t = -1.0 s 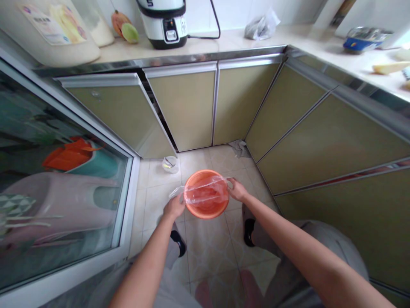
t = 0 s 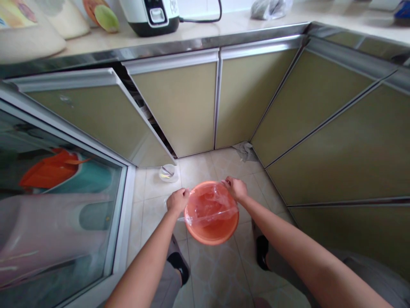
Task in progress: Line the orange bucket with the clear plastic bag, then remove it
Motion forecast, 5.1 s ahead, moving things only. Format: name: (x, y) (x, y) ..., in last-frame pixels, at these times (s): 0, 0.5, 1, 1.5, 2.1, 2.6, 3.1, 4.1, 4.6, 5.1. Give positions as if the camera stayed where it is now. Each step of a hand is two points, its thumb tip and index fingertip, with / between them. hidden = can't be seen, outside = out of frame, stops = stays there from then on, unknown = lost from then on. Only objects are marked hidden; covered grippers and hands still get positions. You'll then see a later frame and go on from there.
left hand: (187, 189)/(187, 196) (186, 190)/(185, 189) (188, 227)/(189, 229) (191, 248)/(193, 249) (194, 250)/(195, 254) (199, 234)/(198, 235) (197, 226)/(194, 225) (199, 238)/(202, 237) (205, 224)/(203, 219) (199, 231)/(201, 233)
right hand: (223, 181)/(226, 185) (227, 180)/(228, 179) (237, 213)/(234, 212) (246, 229)/(244, 232) (243, 227)/(243, 233) (238, 217)/(235, 217) (232, 216)/(230, 220) unknown

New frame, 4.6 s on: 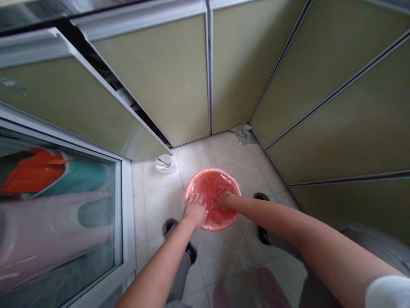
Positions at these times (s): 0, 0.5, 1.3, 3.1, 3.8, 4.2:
clear plastic bag: (212, 198) (214, 199) outside (213, 197) (217, 214) (241, 266)
left hand: (207, 211)/(205, 206) (202, 218)/(204, 219) unknown
right hand: (223, 207)/(221, 207) (226, 208)/(226, 208) (284, 284)/(303, 190) (243, 188)/(246, 191) (241, 181)/(237, 180) (360, 263)/(328, 244)

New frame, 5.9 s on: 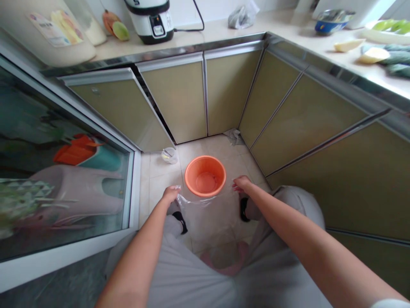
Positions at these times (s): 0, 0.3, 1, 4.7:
right hand: (230, 180)/(233, 180) (232, 180)/(234, 181) (231, 183)/(230, 183) (286, 140)/(258, 174)

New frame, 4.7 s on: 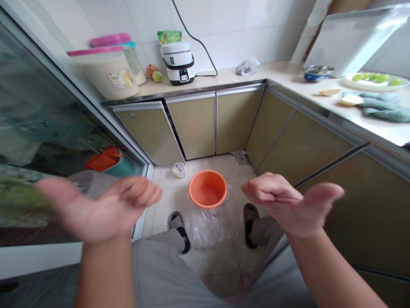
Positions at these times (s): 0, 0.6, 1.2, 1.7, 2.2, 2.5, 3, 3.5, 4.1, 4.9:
clear plastic bag: (211, 224) (211, 224) (208, 216) (211, 217) (208, 236) (210, 238) (204, 146) (204, 154) (210, 184) (204, 171)
left hand: (117, 168)/(146, 182) (170, 150)/(172, 162) (188, 191)/(188, 194) (186, 198)/(186, 198) (184, 208)/(182, 213) (174, 188)/(177, 188) (156, 87)/(160, 90) (201, 185)/(197, 183) (180, 162)/(179, 163) (179, 169)/(181, 169)
right hand: (274, 160)/(255, 186) (230, 157)/(235, 164) (229, 187)/(231, 189) (231, 192)/(233, 196) (229, 207)/(228, 208) (234, 190)/(232, 189) (227, 98)/(234, 87) (222, 166)/(221, 170) (242, 151)/(241, 155) (207, 180)/(206, 177)

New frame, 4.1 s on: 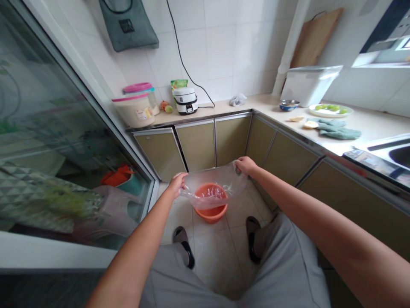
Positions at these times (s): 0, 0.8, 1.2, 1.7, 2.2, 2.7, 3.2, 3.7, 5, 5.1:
clear plastic bag: (211, 186) (209, 183) (205, 184) (208, 195) (209, 195) (210, 200) (210, 201) (210, 204) (209, 201) (209, 201)
left hand: (188, 174)/(187, 175) (187, 181)/(188, 181) (187, 180)/(188, 181) (191, 185)/(192, 188) (191, 191)/(189, 192) (198, 208)/(203, 208) (197, 211)/(200, 214) (196, 220)/(199, 222) (192, 199)/(191, 202) (194, 199)/(192, 201)
right hand: (236, 165)/(236, 168) (210, 191)/(209, 189) unknown

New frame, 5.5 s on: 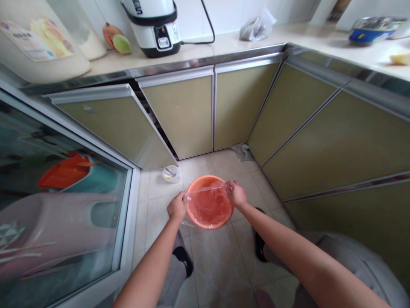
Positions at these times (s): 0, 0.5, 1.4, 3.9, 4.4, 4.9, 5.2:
clear plastic bag: (209, 205) (209, 202) (210, 204) (209, 197) (210, 199) (210, 203) (211, 206)
left hand: (186, 195)/(187, 198) (188, 185)/(186, 192) (190, 183)/(190, 187) (209, 230)/(205, 227) (209, 229)/(206, 226) (206, 230)/(206, 227) (203, 246)/(207, 240)
right hand: (227, 187)/(225, 184) (224, 177)/(224, 179) (222, 178)/(223, 182) unknown

